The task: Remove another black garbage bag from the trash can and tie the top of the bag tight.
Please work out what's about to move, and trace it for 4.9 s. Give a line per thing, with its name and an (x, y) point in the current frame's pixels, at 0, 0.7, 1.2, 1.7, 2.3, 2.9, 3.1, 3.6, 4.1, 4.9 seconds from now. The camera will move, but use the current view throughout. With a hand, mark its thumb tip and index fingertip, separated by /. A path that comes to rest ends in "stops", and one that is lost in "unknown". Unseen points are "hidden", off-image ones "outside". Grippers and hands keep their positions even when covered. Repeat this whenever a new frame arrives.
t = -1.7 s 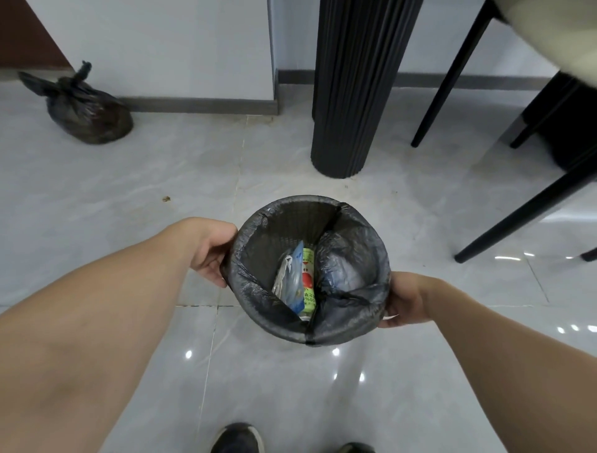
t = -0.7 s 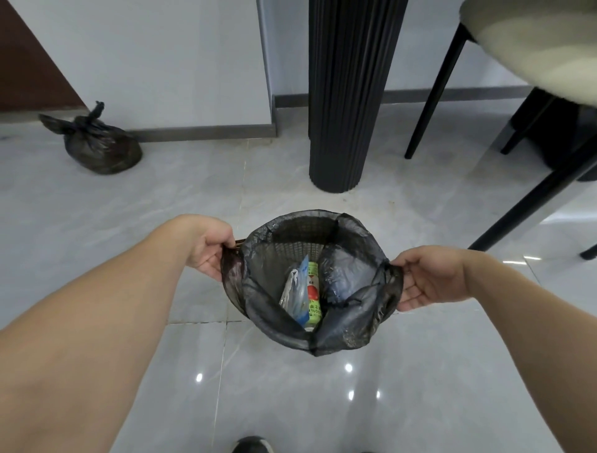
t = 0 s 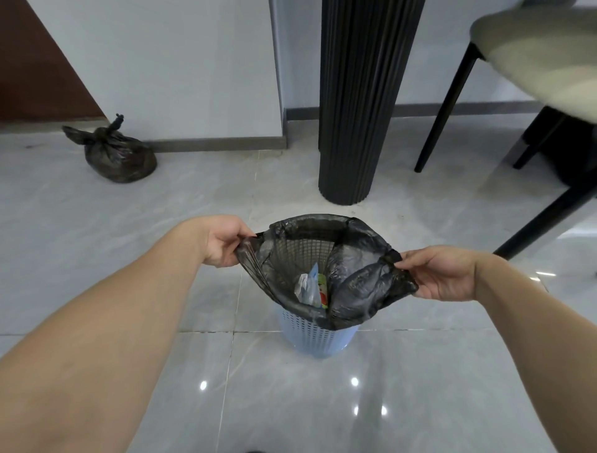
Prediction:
black garbage bag with wrappers: (324, 273) (323, 276) (303, 282) (310, 244) (468, 110) (533, 270) (529, 293) (539, 309) (527, 320) (517, 312)
left hand: (254, 247)/(258, 249) (251, 244)/(255, 244) (258, 234)/(262, 240) (243, 145)/(233, 165) outside (475, 157)/(475, 165) (449, 186)/(443, 185) (550, 268)/(553, 252) (557, 263)/(560, 275) (468, 274)/(472, 270)
right hand: (395, 269)/(381, 270) (377, 258)/(360, 263) (382, 237)/(367, 234) (398, 133)/(415, 150) outside outside outside outside outside outside

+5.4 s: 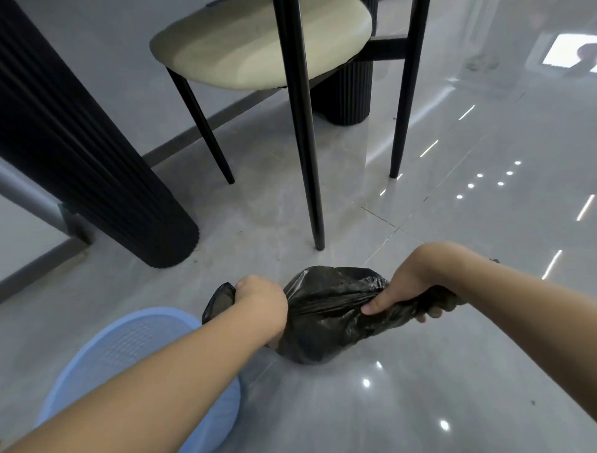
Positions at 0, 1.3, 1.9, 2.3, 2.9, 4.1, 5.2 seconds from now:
black garbage bag with wrappers: (328, 313) (365, 288) (352, 294) (333, 302) (318, 348) (292, 314) (310, 324)
left hand: (277, 332)/(270, 303) (332, 358)/(332, 338) (301, 309)/(287, 319) (274, 270)/(269, 278) (286, 275)/(292, 282) (260, 270)/(270, 276) (283, 292)/(287, 281)
right hand: (366, 312)/(418, 319) (384, 209)/(376, 200) (333, 250)/(320, 253) (303, 264)/(307, 297) (310, 338)/(303, 334) (317, 288)/(316, 287) (316, 293)/(318, 300)

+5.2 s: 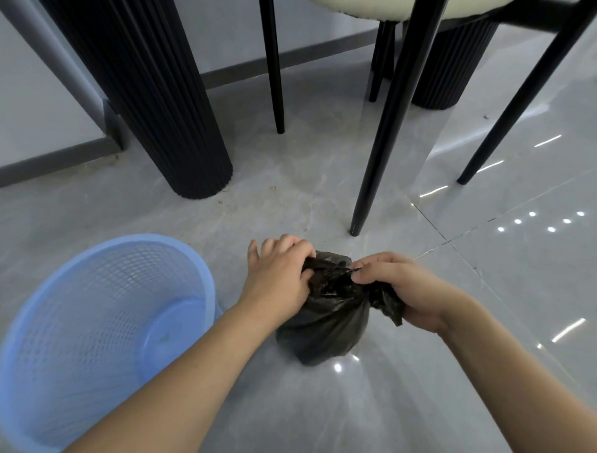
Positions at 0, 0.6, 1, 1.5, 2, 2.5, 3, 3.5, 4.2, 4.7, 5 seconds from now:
black garbage bag with wrappers: (328, 313) (339, 306) (340, 312) (334, 301) (342, 299) (347, 294) (330, 333) (329, 320) (334, 333) (353, 318) (349, 321)
left hand: (307, 266)/(314, 256) (297, 284)/(305, 270) (324, 289)/(320, 294) (254, 271)/(256, 284) (291, 267)/(280, 292) (323, 320)/(307, 331) (287, 273)/(288, 287) (298, 279)/(299, 295) (309, 265)/(313, 270) (327, 306)/(324, 307) (308, 282)/(310, 287)
right hand: (349, 283)/(349, 291) (359, 258)/(336, 270) (350, 258)/(341, 261) (380, 246)/(391, 261) (378, 271)/(414, 300) (371, 248)/(376, 267) (314, 311)/(339, 320) (339, 290)/(352, 299) (340, 287)/(335, 284) (350, 282)/(358, 284) (352, 282)/(344, 280)

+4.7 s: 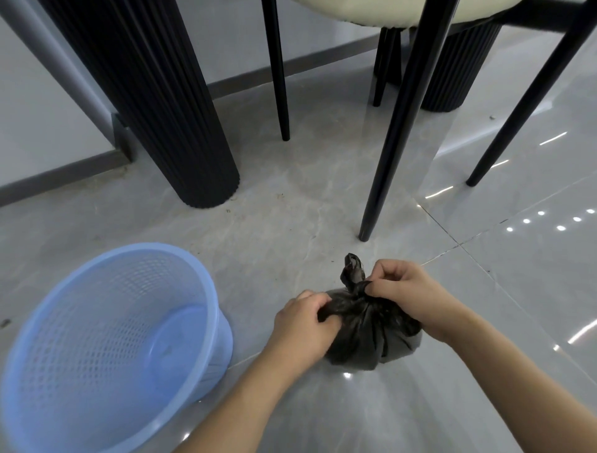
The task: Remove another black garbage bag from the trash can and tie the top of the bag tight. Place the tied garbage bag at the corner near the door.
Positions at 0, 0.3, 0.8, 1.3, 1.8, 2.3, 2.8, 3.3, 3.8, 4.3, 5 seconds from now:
black garbage bag with wrappers: (368, 327) (364, 330) (361, 335) (358, 322) (359, 328) (365, 333) (354, 327) (357, 328) (361, 328) (327, 287) outside
left hand: (341, 315)/(338, 315) (321, 290)/(324, 295) (318, 291)/(319, 299) (319, 278)/(319, 289) (321, 284)/(318, 297) (357, 308)/(344, 293) (327, 279)/(326, 285) (300, 292)/(310, 288) (328, 311)/(331, 317) (299, 254)/(303, 265) outside
right hand: (364, 290)/(373, 292) (366, 290)/(358, 288) (371, 308)/(372, 315) (365, 284)/(360, 284) (374, 289)/(380, 309) (383, 296)/(366, 279) (372, 275)/(362, 276) (374, 273)/(380, 289) (373, 308)/(368, 296) (351, 254)/(339, 245) outside

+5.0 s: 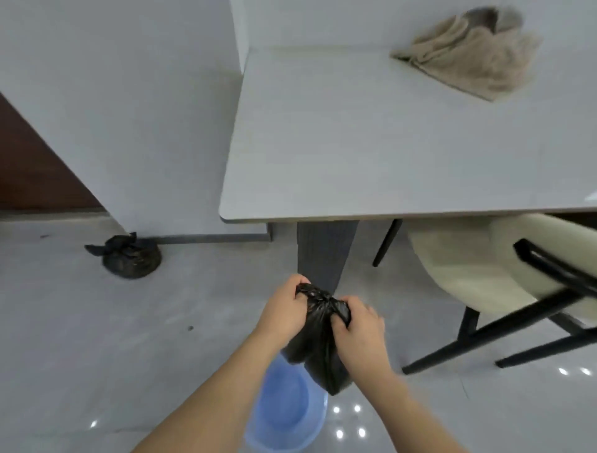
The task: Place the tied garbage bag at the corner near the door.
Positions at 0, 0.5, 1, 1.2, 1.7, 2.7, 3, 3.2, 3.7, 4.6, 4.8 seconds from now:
black garbage bag with wrappers: (319, 338) hidden hidden hidden outside (151, 244) (152, 242) (152, 242) (152, 242) hidden hidden

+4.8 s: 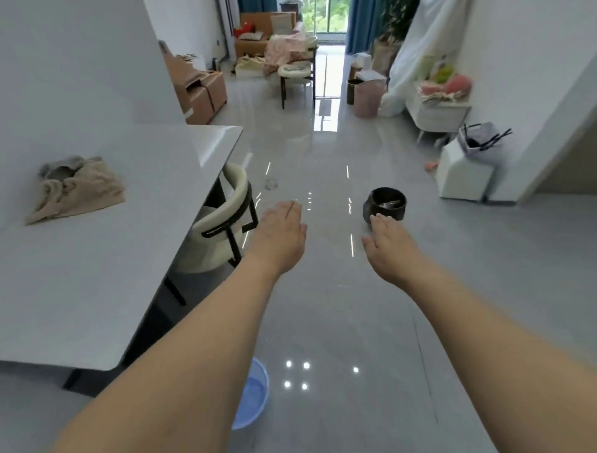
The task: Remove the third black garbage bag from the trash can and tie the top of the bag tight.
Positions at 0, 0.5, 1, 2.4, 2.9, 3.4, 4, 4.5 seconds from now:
black garbage bag with plastic bottles: (385, 205) (385, 205) (385, 205) (385, 205) (385, 205) (395, 206) (397, 204) (398, 201)
left hand: (303, 222)/(297, 201) (393, 183)/(387, 170) (426, 139)/(422, 132) (373, 202)/(368, 204) (370, 209)/(366, 214) (381, 204)/(382, 204) (384, 192)/(385, 192) (388, 192)/(388, 191)
right hand: (369, 235)/(375, 217) (451, 199)/(457, 188) (467, 151)/(471, 148) (419, 209)/(419, 213) (414, 216)/(414, 222) (415, 211)/(415, 210) (422, 200)/(421, 200) (420, 192)/(418, 193)

